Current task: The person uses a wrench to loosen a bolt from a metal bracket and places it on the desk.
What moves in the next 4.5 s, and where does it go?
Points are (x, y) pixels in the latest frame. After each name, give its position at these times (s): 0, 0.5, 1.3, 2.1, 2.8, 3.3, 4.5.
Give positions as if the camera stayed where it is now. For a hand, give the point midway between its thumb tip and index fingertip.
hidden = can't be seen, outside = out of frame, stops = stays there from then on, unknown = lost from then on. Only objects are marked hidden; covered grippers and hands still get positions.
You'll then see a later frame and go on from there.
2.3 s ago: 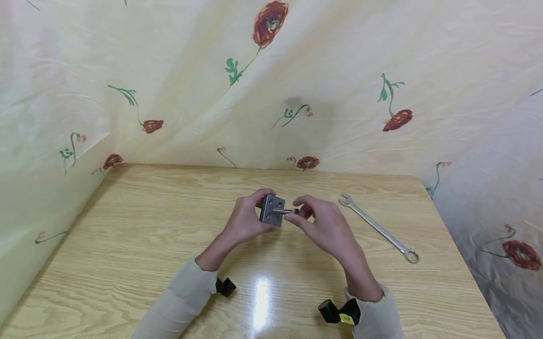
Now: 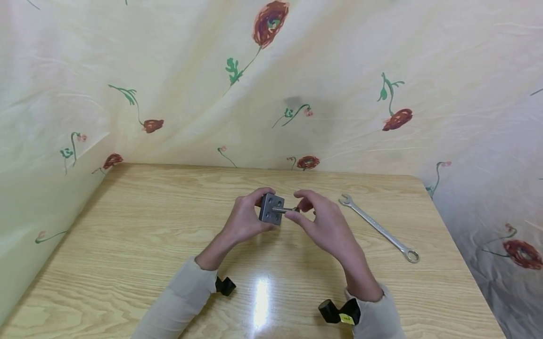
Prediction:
right hand: (298, 205) (298, 213) (297, 207) (300, 216) (300, 211) stops

